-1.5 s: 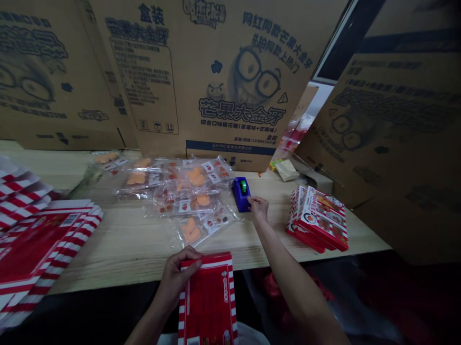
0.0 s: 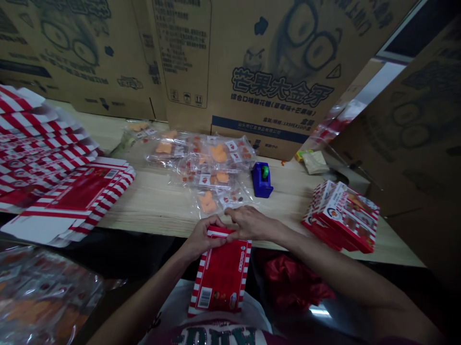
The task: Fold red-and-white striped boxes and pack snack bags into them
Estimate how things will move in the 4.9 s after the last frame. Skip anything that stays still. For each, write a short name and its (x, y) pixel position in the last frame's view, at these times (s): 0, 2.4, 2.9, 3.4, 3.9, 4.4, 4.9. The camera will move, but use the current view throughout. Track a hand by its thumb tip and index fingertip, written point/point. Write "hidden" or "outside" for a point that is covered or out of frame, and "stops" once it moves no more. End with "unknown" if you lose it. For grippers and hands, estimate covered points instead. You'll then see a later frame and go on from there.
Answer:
red-and-white striped box: (222, 271) hidden (365, 209) stops
red-and-white striped box: (81, 195) hidden hidden (116, 185) (172, 213) (177, 218) (179, 221)
clear snack bag: (229, 152) (229, 152) (228, 152) (226, 139) (242, 212) (237, 226) (231, 222)

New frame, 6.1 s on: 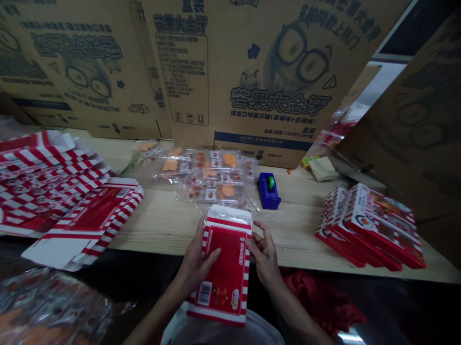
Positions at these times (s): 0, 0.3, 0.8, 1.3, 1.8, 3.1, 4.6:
red-and-white striped box: (223, 266) (232, 279) (233, 282) (231, 289) (234, 286) (232, 285) (237, 298)
left hand: (218, 248)/(203, 218) (222, 263)/(218, 232) (221, 243)/(216, 234) (223, 248)/(222, 251) (225, 243)/(223, 250) (228, 243)/(225, 248) (238, 249)/(235, 253)
right hand: (246, 239)/(253, 226) (251, 249)/(250, 233) (247, 244)/(251, 235) (248, 249)/(246, 250) (251, 244)/(250, 248) (278, 204)/(274, 204) (236, 262)/(242, 250)

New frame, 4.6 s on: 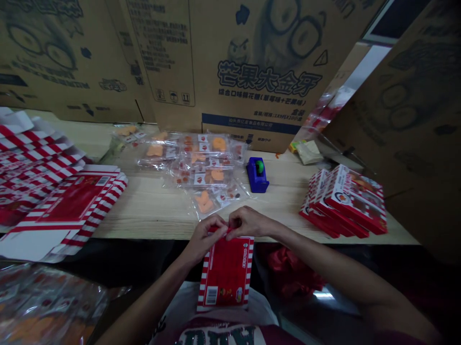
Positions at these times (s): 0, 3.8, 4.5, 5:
red-and-white striped box: (227, 271) (367, 188) stops
red-and-white striped box: (72, 203) (93, 204) (123, 216) (132, 219)
clear snack bag: (207, 145) (217, 129) (214, 156) (213, 172)
left hand: (227, 228)/(225, 233) (119, 220)/(112, 188) (148, 234)/(144, 198) (154, 236)/(148, 198)
right hand: (226, 241)/(231, 230) (223, 114)/(224, 117) unknown

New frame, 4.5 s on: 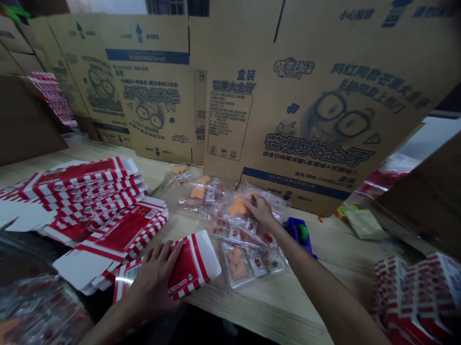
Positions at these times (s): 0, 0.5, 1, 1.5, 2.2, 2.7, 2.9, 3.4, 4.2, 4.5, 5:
red-and-white striped box: (167, 269) (174, 274) (201, 290) (213, 303) (224, 309) (246, 341) outside outside outside stops
clear snack bag: (255, 213) (251, 229) (285, 303) (286, 299) (275, 307) hidden hidden hidden hidden hidden hidden
left hand: (173, 289)/(182, 245) (180, 295)/(186, 246) (211, 313)/(222, 265) (219, 330)/(234, 278) (230, 339)/(242, 284) (246, 321)/(227, 269) (240, 316)/(226, 270) (238, 324)/(232, 279) (239, 311)/(235, 321) (237, 308)/(240, 298) (240, 306)/(238, 322)

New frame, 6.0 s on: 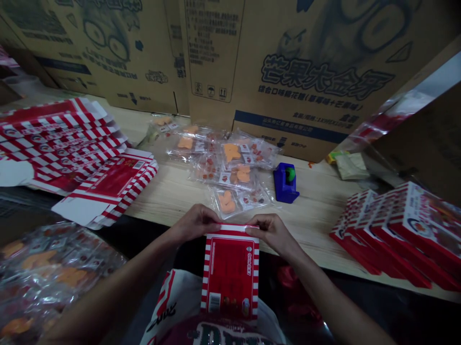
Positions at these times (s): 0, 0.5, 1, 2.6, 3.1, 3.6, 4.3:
red-and-white striped box: (232, 272) (234, 271) (235, 270) (244, 272) (241, 277) (247, 282) (251, 286)
left hand: (223, 229)/(225, 230) (224, 228)/(224, 234) (227, 232)/(227, 238) (236, 230)/(231, 231) (237, 232)/(232, 231) (242, 233)/(239, 233) (244, 242)/(244, 237)
right hand: (245, 230)/(246, 232) (249, 228)/(250, 236) (252, 231)/(248, 234) (293, 202)/(290, 205) (296, 204)/(294, 209) (244, 242)/(256, 235) (254, 242)/(255, 242)

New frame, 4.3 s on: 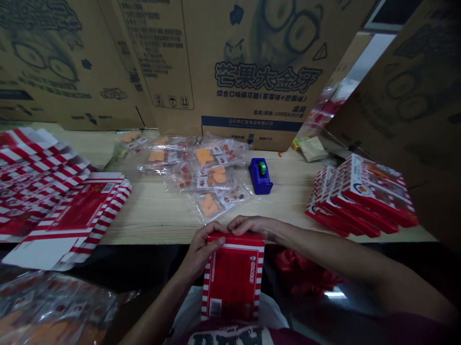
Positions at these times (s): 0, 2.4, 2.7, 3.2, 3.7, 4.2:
red-and-white striped box: (233, 278) (385, 172) (373, 175) stops
red-and-white striped box: (76, 211) (100, 210) (110, 209) (109, 211) (177, 236) (190, 236)
clear snack bag: (218, 155) (218, 155) (215, 155) (207, 160) (240, 211) (242, 213)
left hand: (225, 239)/(225, 235) (123, 220)/(113, 209) (125, 218)/(117, 187) (123, 220)/(118, 186) (185, 249)/(182, 212) (199, 249)/(203, 212)
right hand: (234, 237)/(237, 237) (326, 198)/(327, 194) (223, 155)/(220, 151) (207, 143)/(204, 145) (235, 184)/(221, 179) (220, 218)/(211, 213)

